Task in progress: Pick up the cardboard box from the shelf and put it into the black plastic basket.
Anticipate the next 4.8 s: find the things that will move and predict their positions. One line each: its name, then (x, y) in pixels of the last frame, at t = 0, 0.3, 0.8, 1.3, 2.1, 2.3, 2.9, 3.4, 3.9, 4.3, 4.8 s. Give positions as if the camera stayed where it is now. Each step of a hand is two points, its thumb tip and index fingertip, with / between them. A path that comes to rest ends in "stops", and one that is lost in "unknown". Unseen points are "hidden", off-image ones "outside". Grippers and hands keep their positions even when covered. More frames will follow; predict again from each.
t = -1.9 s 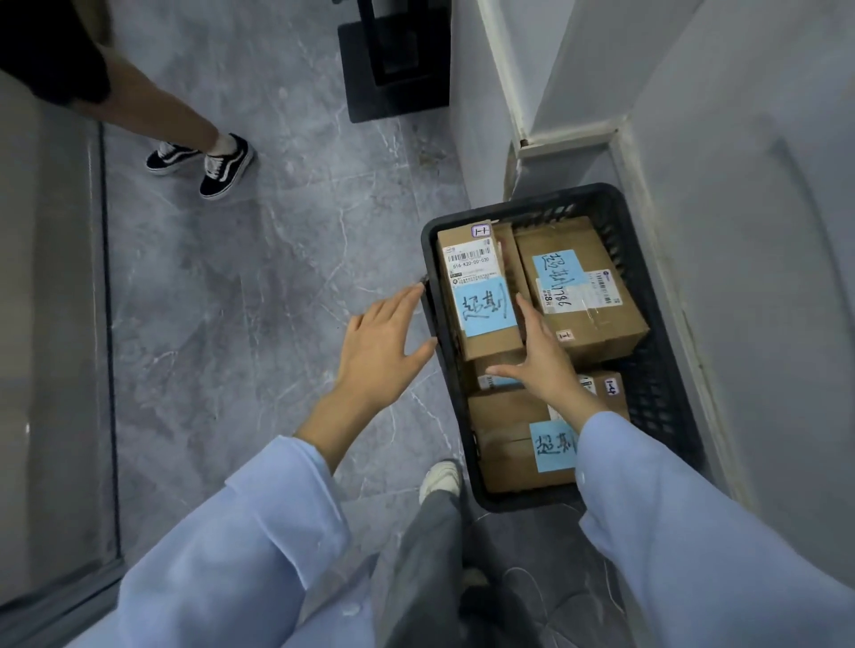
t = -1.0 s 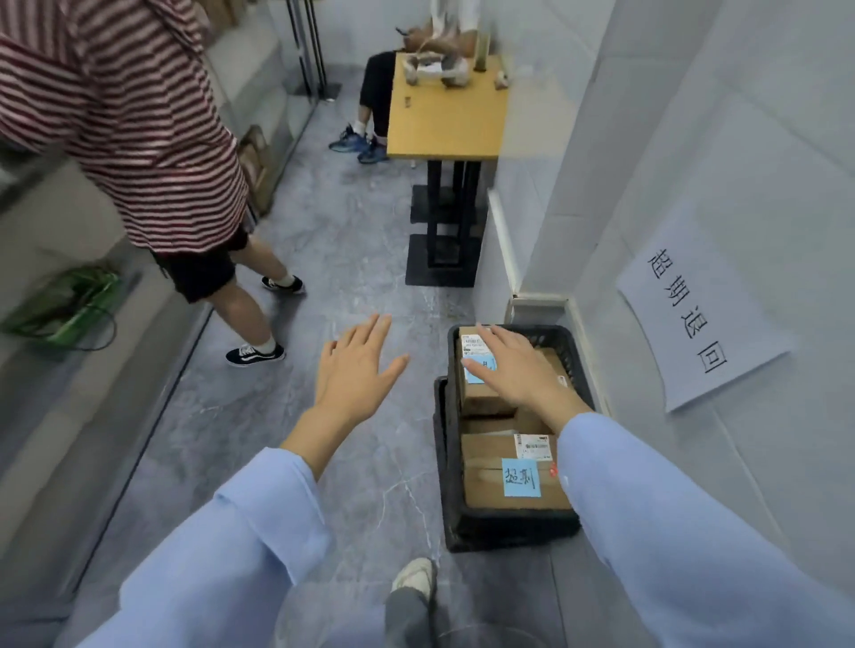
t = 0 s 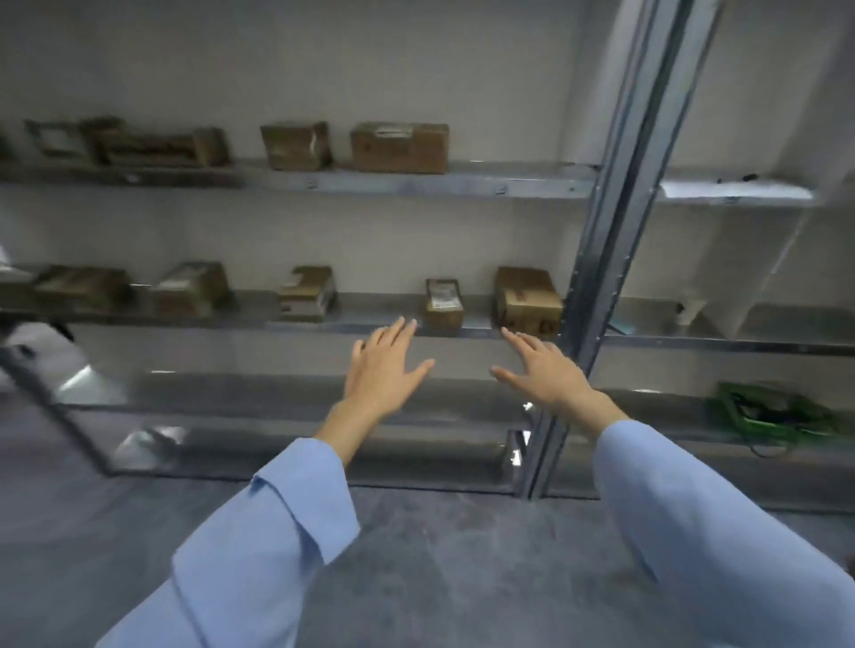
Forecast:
small cardboard box with blue note and barcode: (96, 290) (96, 290) (96, 290) (96, 290) (96, 290) (96, 290) (107, 290) (108, 289) (102, 280) (105, 270) (100, 263)
left hand: (432, 356)/(413, 316) (257, 308)/(237, 276) (121, 302)/(95, 279) (67, 264)/(45, 246) (54, 269)/(50, 255) (67, 281)/(68, 266) (85, 299)/(86, 281) (90, 295)/(86, 274) (78, 287)/(78, 263) (81, 280)/(83, 259) (79, 276)/(73, 249)
right hand: (491, 366)/(504, 325) (319, 308)/(333, 276) (173, 292)/(184, 262) (111, 256)/(120, 234) (80, 267)/(102, 250) (77, 285)/(103, 265) (90, 299)/(119, 276) (88, 297)/(116, 275) (82, 288)/(111, 268) (81, 278)/(112, 258) (75, 265)/(116, 251)

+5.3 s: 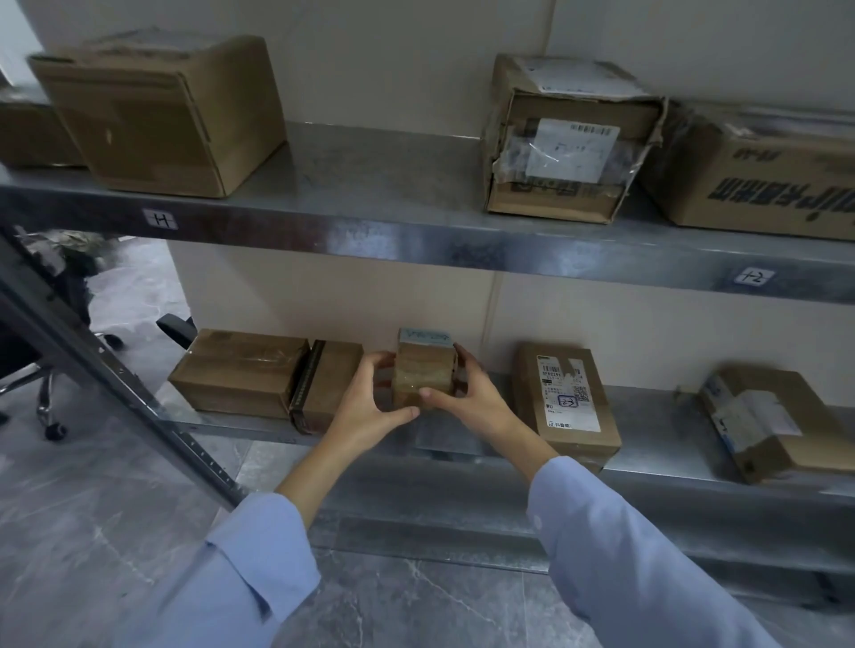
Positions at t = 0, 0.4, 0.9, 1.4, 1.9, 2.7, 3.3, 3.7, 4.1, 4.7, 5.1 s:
small cardboard box with blue note and barcode: (425, 367) (420, 360) (430, 360) (414, 369) (401, 363) (411, 350) (431, 358) (435, 357) (429, 354) (448, 334) (465, 328)
left hand: (419, 410)/(396, 355) (418, 406)/(393, 353) (401, 402)/(396, 355) (377, 380)/(370, 334) (360, 377)/(347, 337) (361, 375)/(351, 330) (376, 390)/(377, 333) (384, 391)/(385, 339) (389, 394)/(396, 329) (427, 376)/(423, 305) (454, 361)/(439, 297)
right hand: (419, 392)/(444, 347) (423, 406)/(446, 349) (424, 407)/(451, 341) (433, 414)/(445, 348) (443, 401)/(457, 346) (428, 383)/(464, 325) (465, 381)/(489, 314) (469, 377)/(490, 312) (470, 365)/(484, 308) (484, 343)/(517, 296) (496, 347)/(511, 315)

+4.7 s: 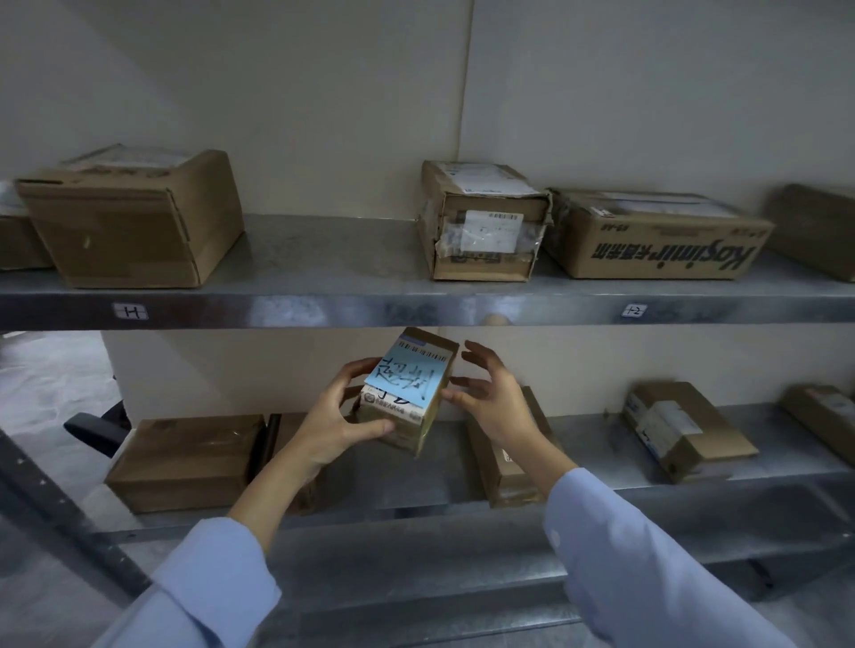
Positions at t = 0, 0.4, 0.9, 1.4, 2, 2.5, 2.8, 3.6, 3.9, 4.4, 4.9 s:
small cardboard box with blue note and barcode: (407, 387) (422, 379) (448, 373) (497, 383) (729, 456) outside outside hidden hidden hidden hidden
left hand: (397, 427)/(385, 363) (419, 410)/(398, 354) (439, 410)/(420, 358) (483, 422)/(470, 371) (702, 499)/(694, 432) outside outside unknown
right hand: (442, 391)/(464, 345) (453, 392)/(461, 363) (449, 411)/(473, 365) (487, 428)/(516, 377) (705, 500)/(756, 450) outside unknown

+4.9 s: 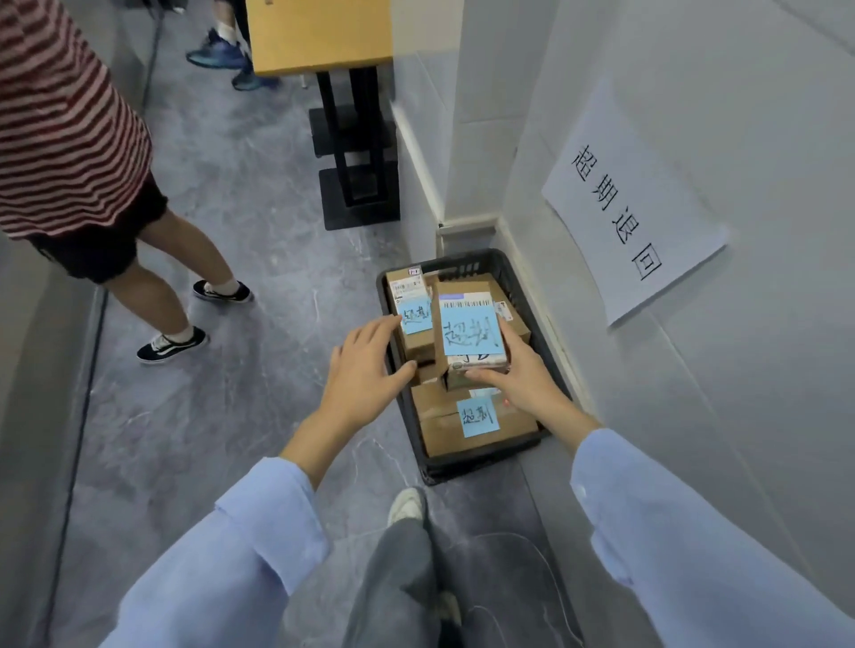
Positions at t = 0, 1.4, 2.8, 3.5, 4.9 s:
small cardboard box with blue note and barcode: (470, 333) (443, 285) hidden hidden hidden
left hand: (412, 357)/(399, 313) (373, 294)/(362, 269) unknown
right hand: (466, 374)/(481, 313) (456, 309)/(463, 279) unknown

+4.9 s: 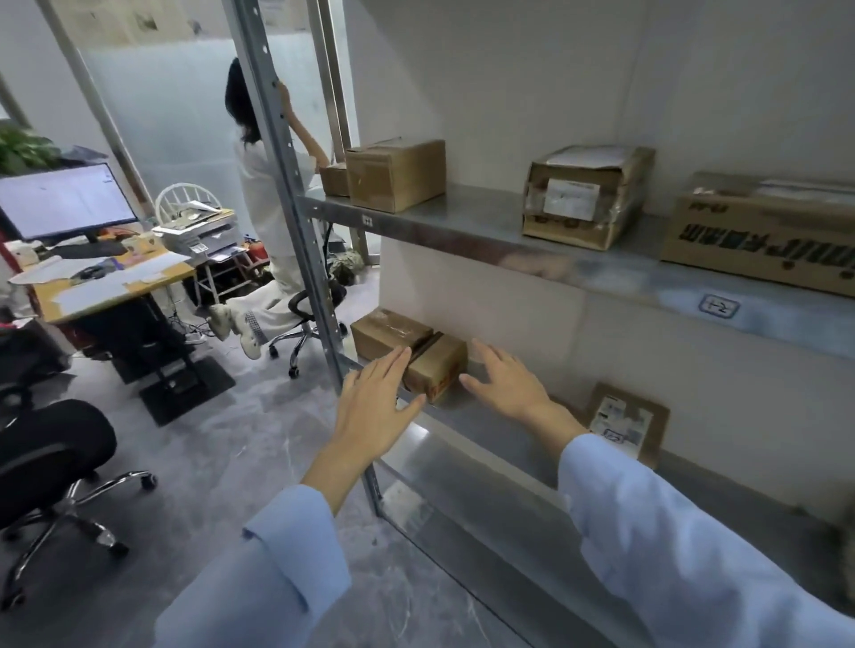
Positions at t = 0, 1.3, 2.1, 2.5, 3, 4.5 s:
left hand: (424, 389)/(406, 342) (424, 384)/(421, 350) (430, 376)/(429, 344) (426, 370)/(425, 340) (431, 370)/(435, 340) (433, 385)/(438, 355)
right hand: (461, 373)/(475, 335) (428, 385)/(459, 353) (433, 377)/(469, 355) (435, 364)/(468, 349) (430, 364)/(466, 343) (445, 388)/(475, 369)

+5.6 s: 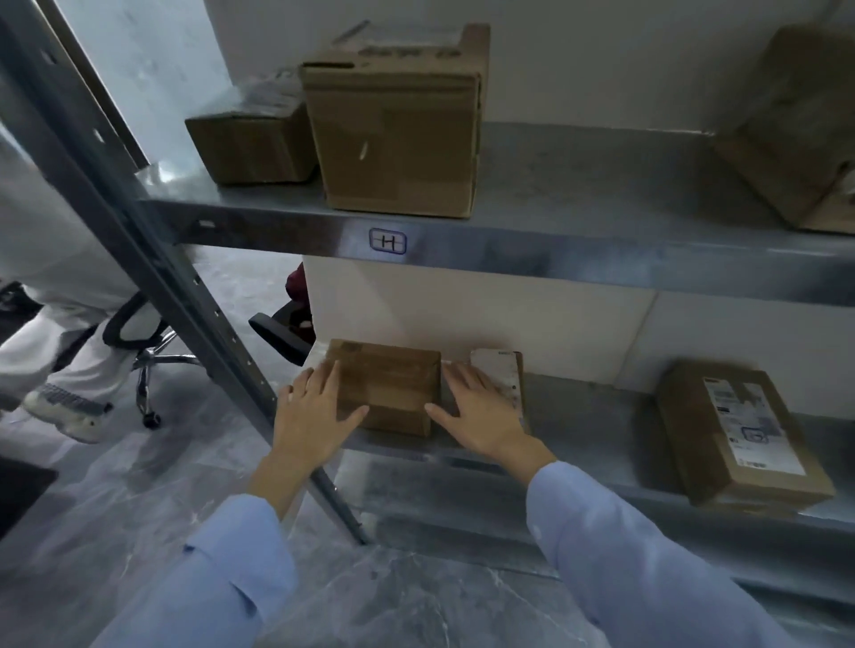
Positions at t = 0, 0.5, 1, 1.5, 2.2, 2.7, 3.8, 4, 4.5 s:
wider cardboard box with blue note and white label: (382, 387) (376, 384) (379, 377) (388, 371) (391, 380) (397, 369) (429, 362) (417, 375) (407, 383)
left hand: (366, 401)/(334, 357) (352, 403)/(325, 350) (354, 404)/(329, 344) (358, 401)/(334, 350) (357, 407)/(336, 349) (361, 407)/(333, 353) (360, 393)/(358, 318) (353, 417)/(363, 327) (355, 425)/(365, 353)
right hand: (428, 401)/(445, 359) (399, 413)/(435, 356) (408, 412)/(441, 347) (415, 409)/(460, 353) (412, 413)/(469, 362) (421, 410)/(470, 369) (469, 398)/(506, 342) (457, 406)/(495, 342) (437, 410)/(487, 339)

